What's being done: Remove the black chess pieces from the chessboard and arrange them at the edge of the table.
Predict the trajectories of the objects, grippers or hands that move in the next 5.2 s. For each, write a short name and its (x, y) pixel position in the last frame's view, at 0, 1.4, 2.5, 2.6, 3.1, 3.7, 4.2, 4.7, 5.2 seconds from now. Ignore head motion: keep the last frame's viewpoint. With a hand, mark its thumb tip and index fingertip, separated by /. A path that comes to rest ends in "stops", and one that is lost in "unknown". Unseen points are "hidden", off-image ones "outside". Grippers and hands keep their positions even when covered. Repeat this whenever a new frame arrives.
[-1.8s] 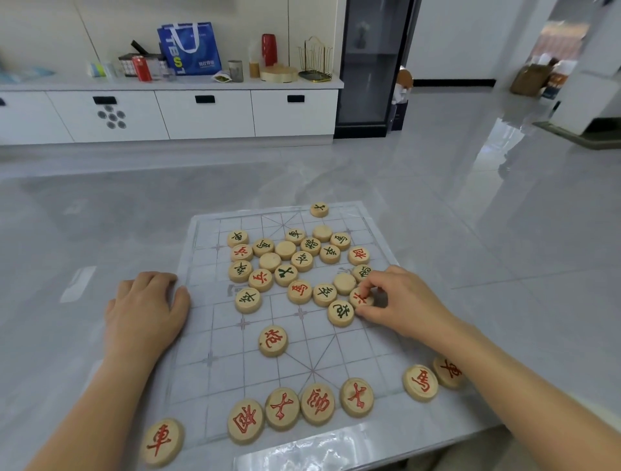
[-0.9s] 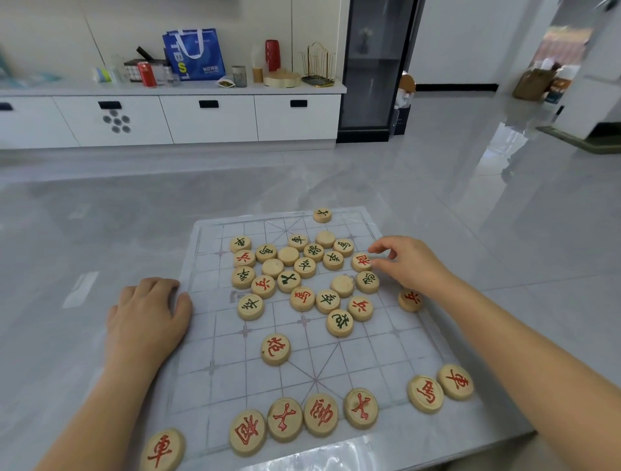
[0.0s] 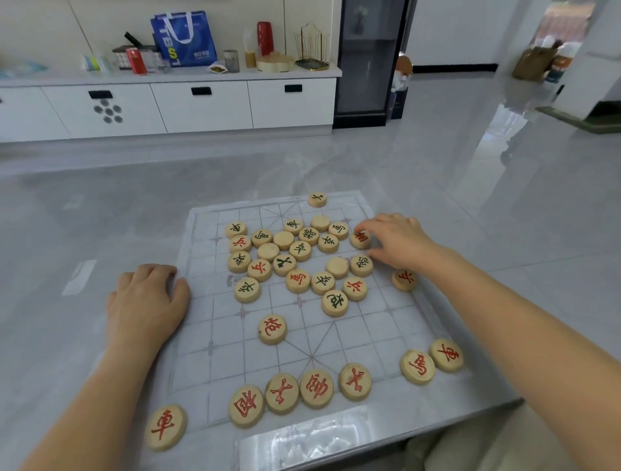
red elephant chess piece: (361, 238) (452, 342) (388, 373) stops
left hand: (180, 279)/(171, 272) (183, 280)/(168, 273) (181, 279)/(168, 271) (181, 279)/(169, 271) (183, 280)/(175, 274) (174, 298)/(183, 303) (190, 308)/(200, 303) (213, 300)/(215, 285) (266, 254)/(269, 241)
right hand: (362, 247)/(356, 224) (443, 365)/(433, 326) (385, 399)/(363, 355) (385, 400)/(361, 353) (306, 429)/(286, 366) (288, 324)/(293, 301) (313, 301)/(306, 286) (332, 276)/(333, 266) (362, 256)/(365, 249)

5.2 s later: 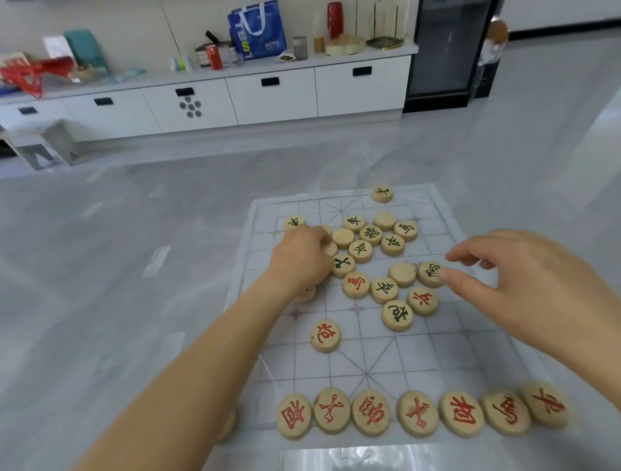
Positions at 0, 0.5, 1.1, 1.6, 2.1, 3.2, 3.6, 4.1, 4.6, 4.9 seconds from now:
black elephant chess piece: (329, 249) (355, 238) (298, 281) (269, 295) (266, 290) stops
red cannon chess piece: (402, 274) (402, 274) (402, 274) (400, 273) (423, 239) (403, 275) stops
red horse chess piece: (356, 285) (356, 285) (356, 285) (356, 285) (356, 285) (250, 396) (255, 417) stops
left hand: (323, 253)/(327, 238) (360, 242)/(363, 240) (291, 289)/(307, 280) (260, 289)/(263, 285) (272, 283)/(263, 263) (266, 419)/(259, 384) (287, 445)/(262, 380) (271, 317)/(256, 289) (262, 303)/(250, 267) (254, 290)/(246, 274)
right hand: (438, 269)/(441, 258) (421, 274)/(420, 250) (435, 254)/(431, 241) (394, 275)/(392, 259) (433, 226)/(410, 229) (392, 261)/(399, 245) (404, 264)/(410, 246) (413, 274)/(415, 260) (427, 260)/(417, 251) (423, 266)/(420, 266)

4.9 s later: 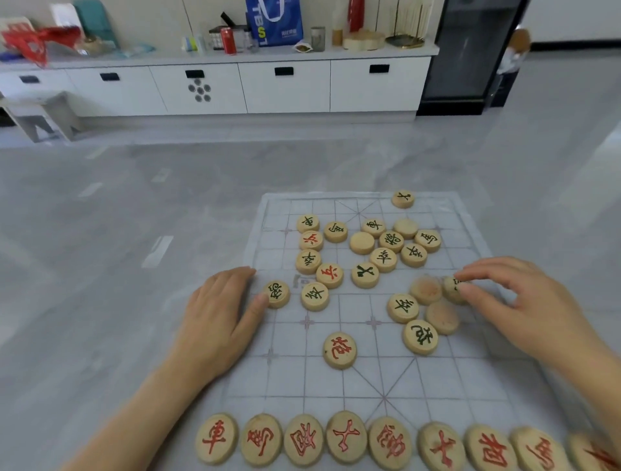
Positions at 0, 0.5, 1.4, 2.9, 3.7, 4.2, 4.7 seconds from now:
red soldier chess piece: (310, 240) (306, 242) (250, 317) (246, 320) stops
red soldier chess piece: (329, 275) (329, 275) (329, 275) (309, 316) stops
red cannon chess piece: (340, 350) (340, 350) (340, 350) (340, 350) (340, 350) (338, 348) (269, 353)
left hand: (264, 293)/(255, 273) (226, 274)/(228, 272) (210, 276)/(222, 272) (214, 278)/(223, 266) (226, 282)/(221, 267) stops
right hand: (454, 284)/(450, 283) (302, 228)/(311, 231) (223, 330)/(238, 302) (293, 320)/(307, 304) (428, 314)/(429, 308) (323, 358)/(328, 320) (258, 361)/(260, 328)

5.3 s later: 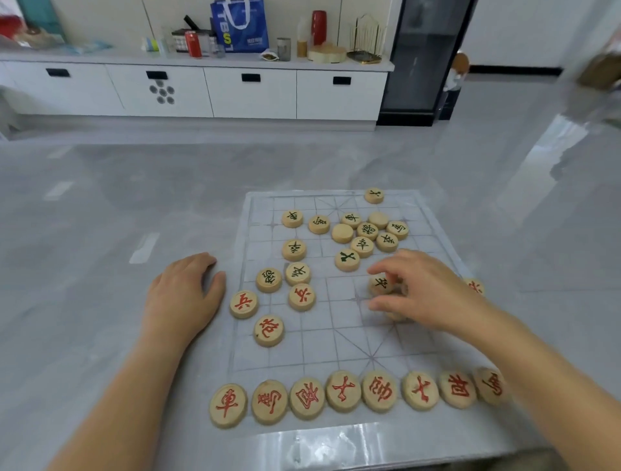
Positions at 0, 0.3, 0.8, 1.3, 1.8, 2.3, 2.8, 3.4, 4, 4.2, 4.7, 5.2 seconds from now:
black cannon chess piece: (397, 306) (398, 306) (303, 243) (272, 221) stops
black chariot chess piece: (292, 218) (292, 218) (292, 218) (292, 218) (292, 218) (289, 198) (249, 194) stops
black horse chess piece: (319, 223) (319, 223) (319, 223) (319, 223) (319, 223) (319, 223) (319, 223) (319, 223) (319, 223) (319, 223) (307, 205) (273, 193)
right hand: (364, 300)/(361, 268) (391, 315)/(392, 292) (298, 251)/(304, 234) (271, 224)/(277, 209) (304, 219)/(312, 208) (286, 202)/(295, 192) (245, 201)/(258, 193) (323, 210)/(323, 215) (333, 240)/(333, 218) (334, 241)/(335, 221) (299, 206)/(299, 197) (277, 191)/(289, 174)

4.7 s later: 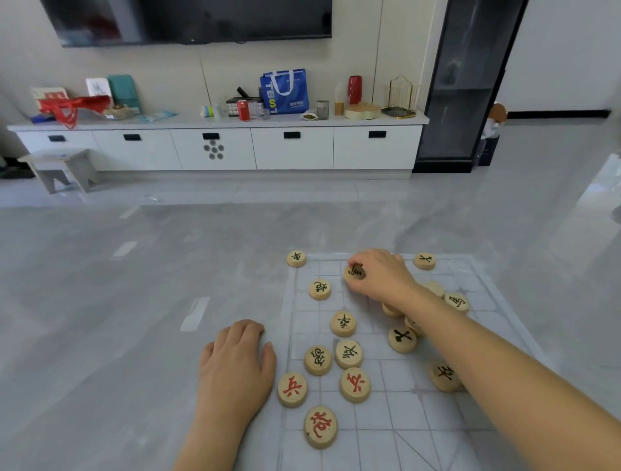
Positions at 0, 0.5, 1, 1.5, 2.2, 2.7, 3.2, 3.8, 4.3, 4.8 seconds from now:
black elephant chess piece: (317, 359) (317, 359) (317, 359) (317, 359) (317, 359) (317, 359) (317, 359) (317, 359) (317, 322) (343, 260)
black horse chess piece: (355, 272) (320, 258) stops
right hand: (347, 273)/(346, 262) (324, 255)/(335, 237) (432, 278)/(430, 279) (423, 294)/(413, 280) (463, 299)/(456, 282) (451, 297)/(440, 282) (400, 287)/(398, 275) (355, 336)/(352, 320) (308, 321)/(307, 310) (337, 262)/(344, 246)

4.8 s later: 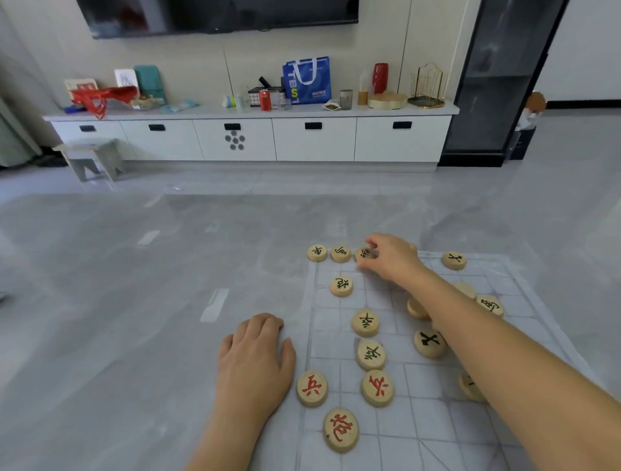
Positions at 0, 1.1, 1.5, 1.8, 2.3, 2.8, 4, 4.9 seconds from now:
black advisor chess piece: (429, 342) (424, 337) (389, 251) stops
black general chess piece: (451, 306) (451, 306) (451, 306) (451, 306) (449, 306) (424, 255) (403, 255) (403, 255)
black chariot chess piece: (430, 289) (430, 289) (430, 289) (430, 289) (430, 289) (430, 289) (430, 289) (514, 259)
right hand: (359, 258)/(367, 241) (414, 349)/(412, 321) (384, 254)/(392, 249) (401, 245)/(412, 226) (459, 308)/(453, 291) (420, 257)/(426, 250) (455, 292)/(449, 282) (505, 257)/(510, 246)

